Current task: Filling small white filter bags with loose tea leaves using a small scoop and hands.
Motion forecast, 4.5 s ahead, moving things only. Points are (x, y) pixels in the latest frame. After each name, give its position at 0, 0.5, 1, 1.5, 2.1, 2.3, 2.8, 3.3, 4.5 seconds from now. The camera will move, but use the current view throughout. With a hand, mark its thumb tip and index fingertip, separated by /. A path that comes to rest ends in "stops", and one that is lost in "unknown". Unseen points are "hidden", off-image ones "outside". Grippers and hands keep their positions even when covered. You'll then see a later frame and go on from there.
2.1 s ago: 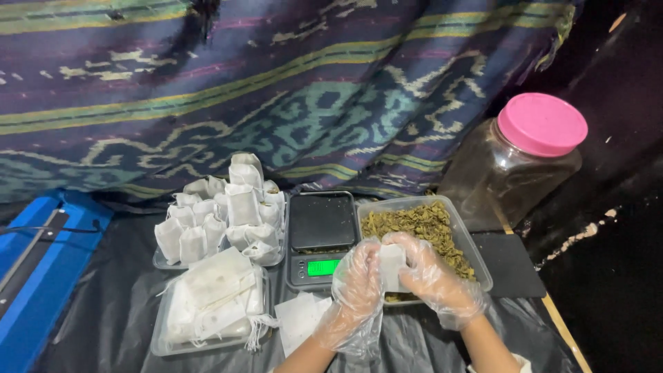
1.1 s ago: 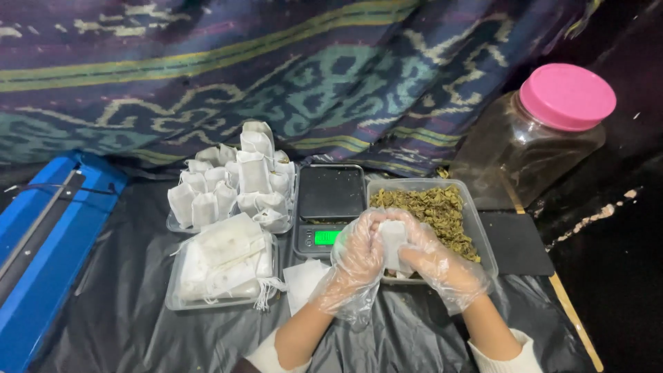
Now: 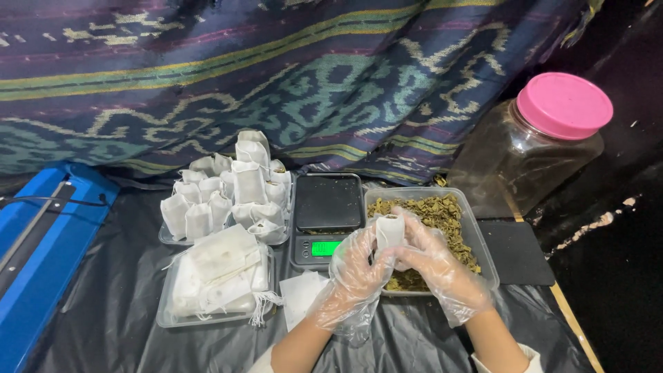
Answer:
left hand: (400, 247)/(391, 225) (387, 241)/(383, 225) (385, 243)/(391, 230) (385, 241)/(387, 231) (402, 254)/(385, 240) (399, 249)/(386, 239) (394, 247)/(390, 235) (381, 239)/(374, 234) (381, 241)/(374, 219)
right hand: (386, 257)/(392, 215) (395, 243)/(387, 215) (407, 231)/(390, 224) (390, 238)/(390, 223) (403, 241)/(394, 215) (395, 245)/(399, 223) (390, 249)/(397, 225) stops

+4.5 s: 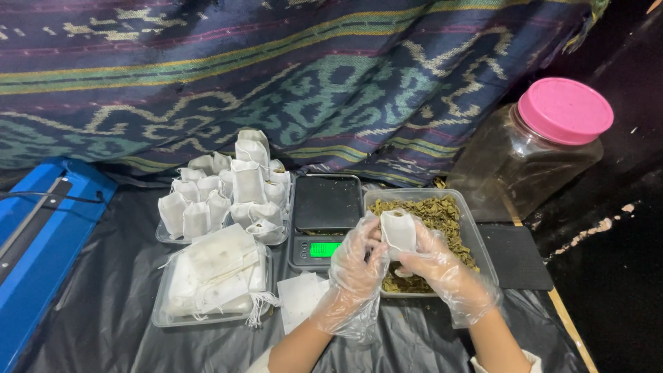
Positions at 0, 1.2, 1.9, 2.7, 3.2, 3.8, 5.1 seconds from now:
filled white tea bag: (399, 234) (414, 231) (393, 239) (401, 243) (403, 237) (401, 237) (393, 239)
left hand: (382, 243)/(375, 220) (386, 254)/(391, 242) (391, 251)/(385, 227) (387, 244)/(388, 239) (403, 259)/(389, 231) (388, 248)/(387, 230) (379, 245)/(380, 243)
right hand: (395, 254)/(388, 215) (430, 230)/(410, 212) (404, 253)/(398, 212) (406, 250)/(396, 213) (399, 256)/(401, 220) (405, 244)/(411, 202) (399, 267)/(389, 222)

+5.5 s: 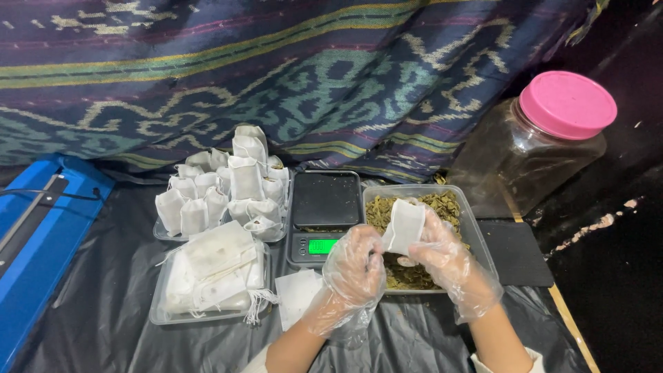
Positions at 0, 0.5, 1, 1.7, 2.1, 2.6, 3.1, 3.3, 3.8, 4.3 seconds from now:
filled white tea bag: (404, 227) (399, 234) (410, 222) (398, 230) (389, 224) (393, 232) (397, 230) (389, 234) (397, 232) (403, 236)
left hand: (378, 252)/(378, 255) (386, 243)/(381, 248) (385, 245)/(381, 252) (387, 245)/(385, 230) (390, 246)/(381, 216) (377, 242)/(379, 222) (382, 242)/(385, 229) (398, 253)/(380, 219) (387, 244)/(386, 227) (391, 257)/(393, 250)
right hand: (411, 255)/(401, 211) (406, 262)/(397, 211) (419, 254)/(414, 197) (412, 265)/(394, 201) (391, 249)/(405, 201) (391, 251)/(392, 210) (397, 242)/(397, 202) (384, 257)/(400, 205) (385, 262)/(392, 206) (399, 260)/(392, 211)

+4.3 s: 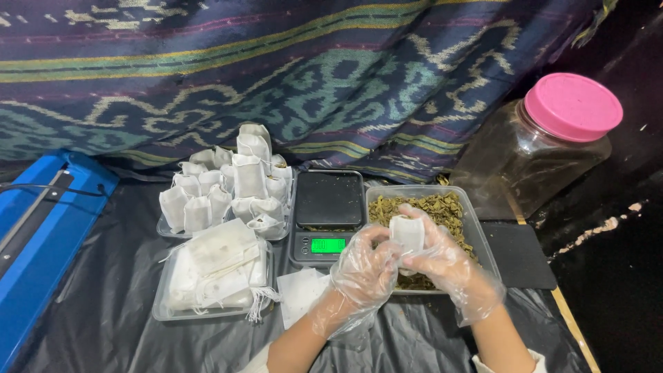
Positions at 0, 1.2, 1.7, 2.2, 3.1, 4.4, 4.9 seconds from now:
left hand: (395, 257)/(397, 249) (401, 254)/(390, 225) (388, 246)/(390, 226) (386, 241)/(391, 231) (378, 245)/(388, 238) (392, 247)/(393, 240) (398, 249)/(391, 225)
right hand: (402, 260)/(396, 211) (403, 249)/(395, 208) (402, 248)/(412, 198) (408, 263)/(389, 216) (401, 256)/(392, 219) (399, 254)/(396, 215) (391, 252)/(391, 218)

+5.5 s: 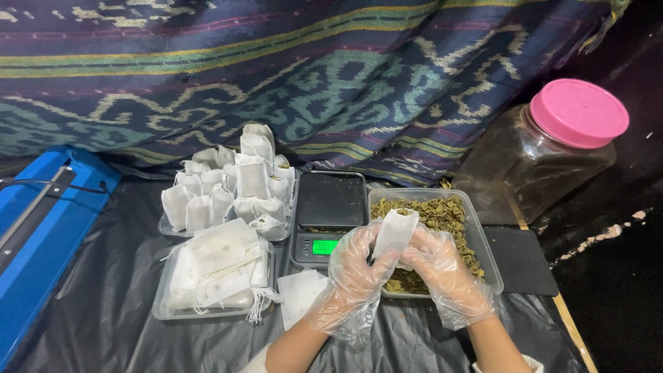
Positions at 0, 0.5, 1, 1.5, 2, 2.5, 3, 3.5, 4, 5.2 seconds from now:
filled white tea bag: (396, 233) (377, 232) (358, 218) (309, 212) (301, 204) (241, 182) (247, 194) (248, 199) (253, 203) (249, 205)
left hand: (395, 246)/(390, 225) (387, 240)/(370, 220) (364, 221)/(358, 207) (321, 203)/(312, 199) (308, 206)/(304, 193) (237, 187)/(223, 169) (245, 199)/(229, 181) (237, 198)/(232, 172) (244, 201)/(245, 185) (309, 288)/(310, 286)
right hand: (400, 252)/(390, 228) (395, 254)/(393, 229) (394, 256)/(387, 236) (389, 257)/(383, 238) (390, 259)/(383, 245) (387, 262)/(379, 248) stops

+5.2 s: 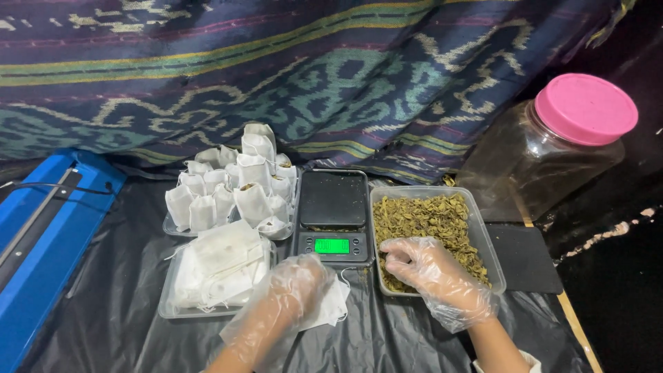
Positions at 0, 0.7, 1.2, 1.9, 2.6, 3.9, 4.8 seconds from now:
empty white filter bag: (319, 304) (322, 302) (355, 274) (411, 238) (409, 245) (408, 247) (401, 246)
left hand: (312, 287)/(314, 283) (307, 308)/(309, 298) (339, 249)/(342, 249) (385, 226)/(383, 221) (393, 246)/(397, 250) (386, 245)/(390, 246) (387, 241)/(387, 255)
right hand: (390, 263)/(382, 251) (390, 264)/(382, 251) (391, 258)/(382, 246) (420, 228)/(423, 226) (404, 242)/(397, 241) (398, 242)/(412, 262) (407, 247)/(409, 259)

